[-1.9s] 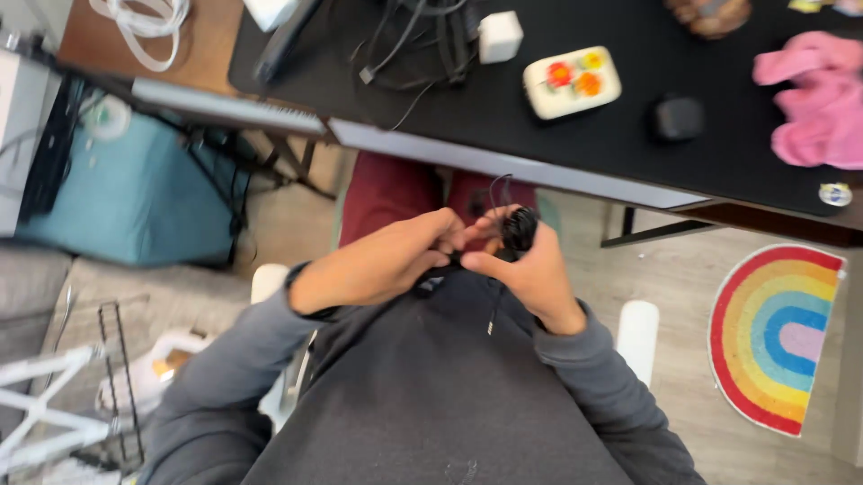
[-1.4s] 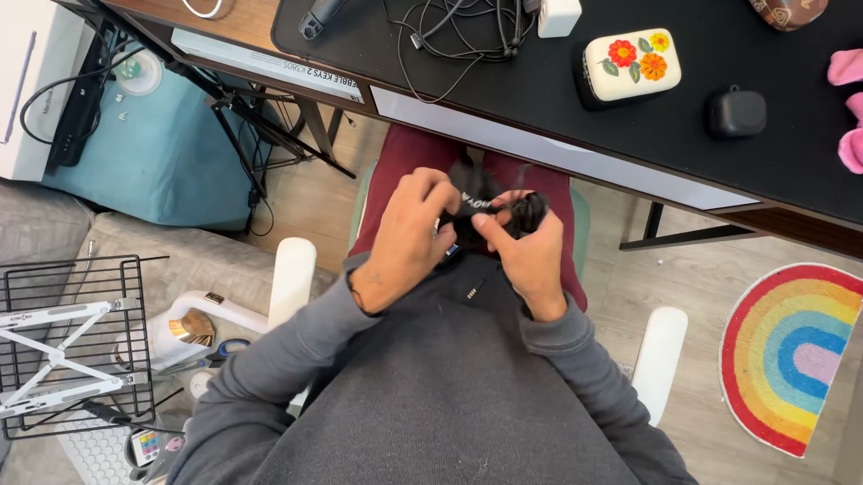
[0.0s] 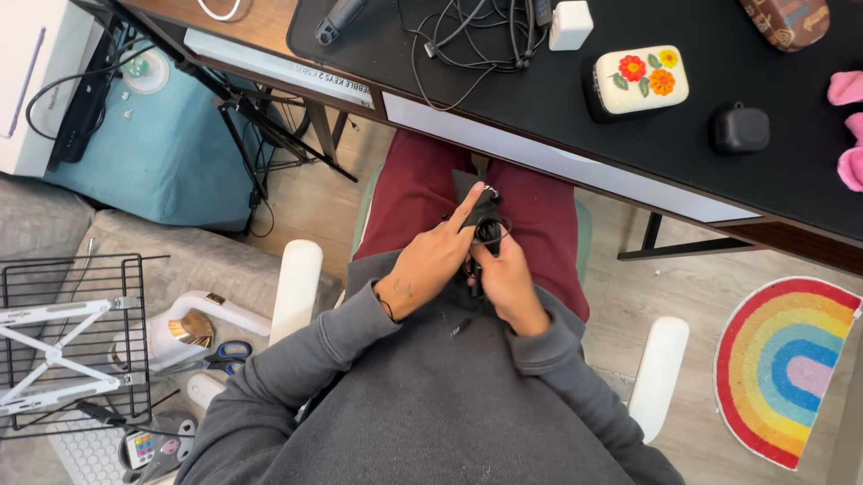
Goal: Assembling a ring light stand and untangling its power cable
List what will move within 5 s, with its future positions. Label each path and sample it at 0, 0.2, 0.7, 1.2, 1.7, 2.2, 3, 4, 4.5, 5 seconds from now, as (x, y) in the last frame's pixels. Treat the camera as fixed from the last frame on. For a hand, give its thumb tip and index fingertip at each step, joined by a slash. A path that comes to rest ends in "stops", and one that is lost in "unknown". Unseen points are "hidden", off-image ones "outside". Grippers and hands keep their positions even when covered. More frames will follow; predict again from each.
black drawstring pouch: (476, 205) (488, 208) (484, 216) (486, 206) (485, 194) (477, 188) (473, 183) (435, 201) (431, 199) (459, 180)
bundled black microphone cable: (488, 236) (485, 243) (489, 274) (496, 263) (499, 254) (502, 246) (481, 247) hidden hidden (465, 247)
left hand: (455, 247)/(476, 221) (454, 278)/(484, 220) (470, 287)/(490, 226) (499, 295)/(491, 214) (501, 290)/(491, 233) (484, 269)/(477, 219) (459, 224)/(470, 213) (468, 231)/(458, 225) (470, 241)/(465, 228) (459, 239)/(465, 231)
right hand: (474, 239)/(470, 239) (485, 248)/(481, 233) (481, 251)/(476, 243) (497, 237)/(486, 242) (493, 234)/(491, 220) (486, 238)/(489, 214) (480, 227)/(477, 213) (465, 232)/(461, 226) (458, 232)/(456, 237) (486, 216)/(485, 206)

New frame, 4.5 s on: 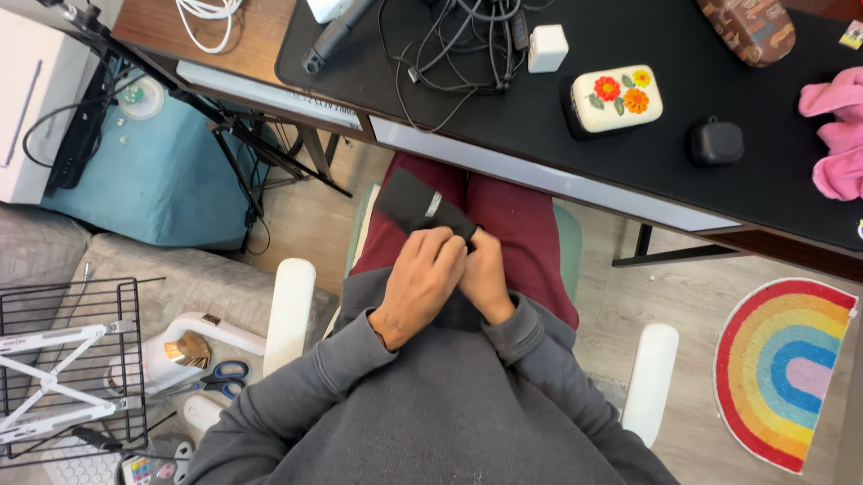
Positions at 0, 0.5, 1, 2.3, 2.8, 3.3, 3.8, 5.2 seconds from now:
black drawstring pouch: (423, 206) (451, 186) (450, 184) (443, 216) (444, 213) (455, 218) (451, 204) (444, 192)
left hand: (463, 246)/(459, 233) (453, 245)/(458, 237) (450, 229)/(456, 223) (445, 261)/(452, 253) (450, 245)/(453, 238) (449, 235)/(447, 230) (434, 210)/(431, 207) (423, 191)/(417, 192)
right hand: (453, 238)/(451, 242) (480, 221)/(479, 211) (465, 226)/(461, 212) (452, 240)/(443, 237) (458, 255)/(460, 228) (507, 263)/(488, 206) (482, 227)/(466, 204) (455, 199)/(457, 195)

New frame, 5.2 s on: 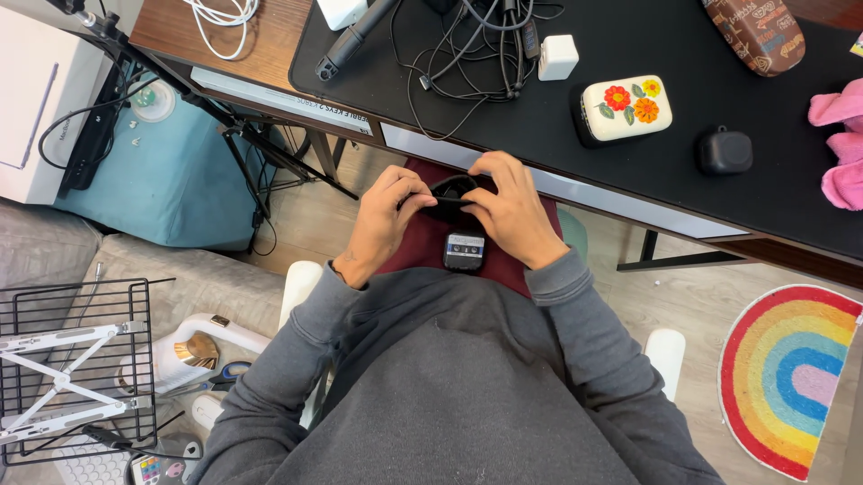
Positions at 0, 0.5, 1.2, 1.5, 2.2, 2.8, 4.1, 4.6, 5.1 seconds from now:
black drawstring pouch: (453, 197) (441, 201) (454, 213) (429, 203) (445, 245) (240, 310) (173, 450) stops
small black case with label: (464, 251) (464, 251) (464, 251) (461, 250) (451, 262) (203, 301) outside hidden hidden
black round-base ring light stand: (369, 22) (369, 22) (369, 22) (369, 22) (369, 22) (369, 22) (369, 22) (362, 45) (439, 178)
left hand: (433, 195)/(426, 195) (392, 176)/(403, 176) (462, 225)/(470, 203) (437, 187)/(433, 175) (469, 242)/(463, 210) (249, 250)/(258, 247) (300, 211)/(281, 186) (380, 87)/(365, 62) (436, 190)/(440, 171)
right hand: (464, 203)/(466, 199) (504, 198)/(494, 192) (506, 216)/(508, 188) (464, 274)/(464, 218) (462, 241)/(483, 203) (420, 223)/(399, 211) (459, 259)/(438, 243) (573, 270)/(553, 246) (462, 209)/(515, 113)

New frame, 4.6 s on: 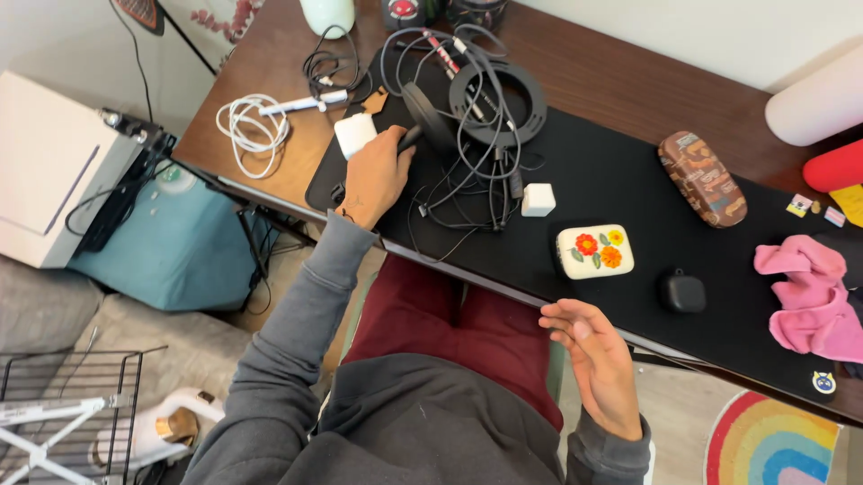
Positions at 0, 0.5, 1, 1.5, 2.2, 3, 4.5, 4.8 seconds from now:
black round-base ring light stand: (418, 128) (487, 239) (465, 270) (478, 330) (484, 337) (496, 354) (479, 331) (475, 321)
pink cloth: (814, 296) (814, 296) (814, 296) (809, 299) (513, 363) (579, 386) (521, 392) (569, 351)
left hand: (413, 154)/(402, 133) (462, 247)/(468, 231) (454, 291)/(444, 199) (454, 315)/(480, 305) (502, 331)/(502, 298) (479, 306)/(500, 300) (415, 291)/(459, 259) (422, 286)/(456, 260)
right hand: (577, 329)/(559, 305) (488, 265)/(536, 190) (484, 268)/(500, 236) (746, 280)/(784, 264) (492, 343)/(492, 309) (570, 330)/(544, 318) (481, 401)/(487, 404) (605, 345)/(545, 352)

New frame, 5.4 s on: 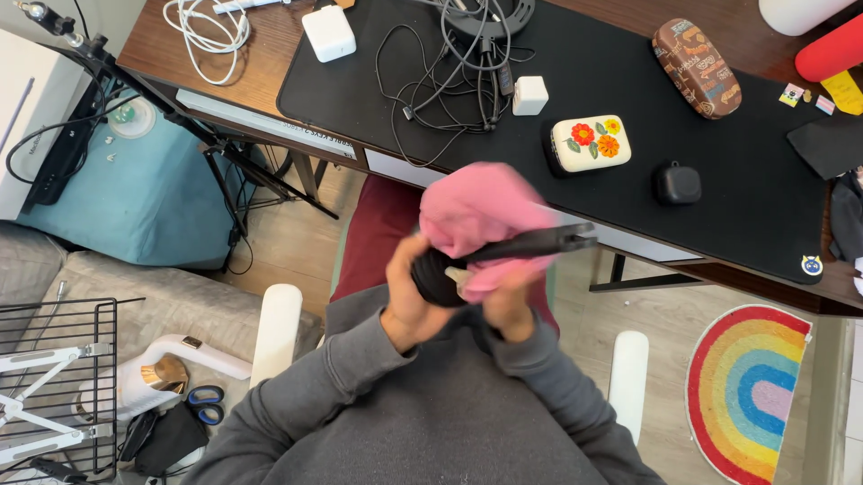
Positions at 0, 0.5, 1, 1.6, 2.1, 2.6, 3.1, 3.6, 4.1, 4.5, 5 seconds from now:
black round-base ring light stand: (458, 265) (427, 240) (416, 258) (431, 260) (438, 254) (442, 260) (443, 214) (572, 109) (587, 82) (592, 62) (592, 62)
pink cloth: (485, 222) (479, 263) (472, 282) (446, 311) (504, 254) (516, 248) (747, 234) (750, 155) stops
ring light with power cable: (485, 8) (485, 8) (485, 8) (485, 8) (485, 8) (485, 8) (485, 8) (485, 8) (473, 19) outside outside
left hand: (426, 240)/(453, 225) (409, 251)/(391, 196) (425, 317)/(393, 250) (429, 304)/(449, 258) (413, 257)/(418, 204) (425, 270)/(413, 203) (427, 201)/(439, 189) (545, 87)/(550, 89) (499, 80)/(484, 53) (490, 59)/(483, 26) outside
right hand: (534, 259)/(492, 255) (430, 287)/(453, 259) (435, 302)/(442, 276) (477, 311)/(485, 256) (518, 249)/(507, 223) (605, 241)/(527, 185) outside/(846, 213) (706, 155)/(763, 89) (596, 72)/(617, 57) (645, 52)/outside outside

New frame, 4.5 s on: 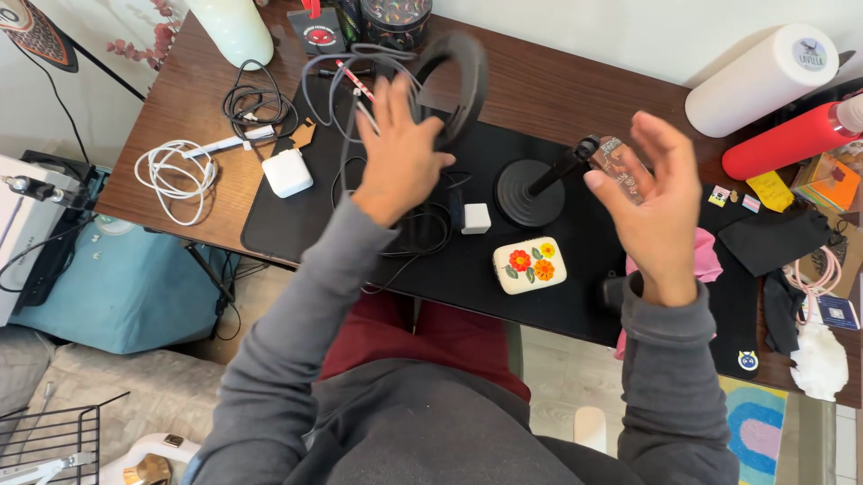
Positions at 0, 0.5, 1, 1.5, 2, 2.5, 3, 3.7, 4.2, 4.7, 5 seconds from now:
ring light with power cable: (449, 89) (566, 13) (715, 27) (699, 29) (696, 34) (667, 40) (644, 38) (674, 33) (684, 51) (659, 70) (679, 67)
left hand: (449, 162)/(439, 133) (514, 48)/(531, 6) (589, 106)/(603, 82) (586, 164)/(586, 114) (564, 172)/(575, 124) (564, 160)/(569, 126) (567, 169)/(570, 117) (536, 151)/(545, 120) (531, 128)/(543, 111) (558, 133)/(569, 127) (544, 157)/(570, 132)
right hand: (586, 176)/(641, 120) (549, 141)/(563, 75) (631, 69)/(648, 39) (628, 94)/(642, 79) (594, 126)/(607, 120) (584, 131)/(586, 116) (557, 147)/(580, 114) (548, 137)/(568, 114) (548, 142)/(559, 121) (553, 153)/(574, 152) (555, 153)/(580, 155)

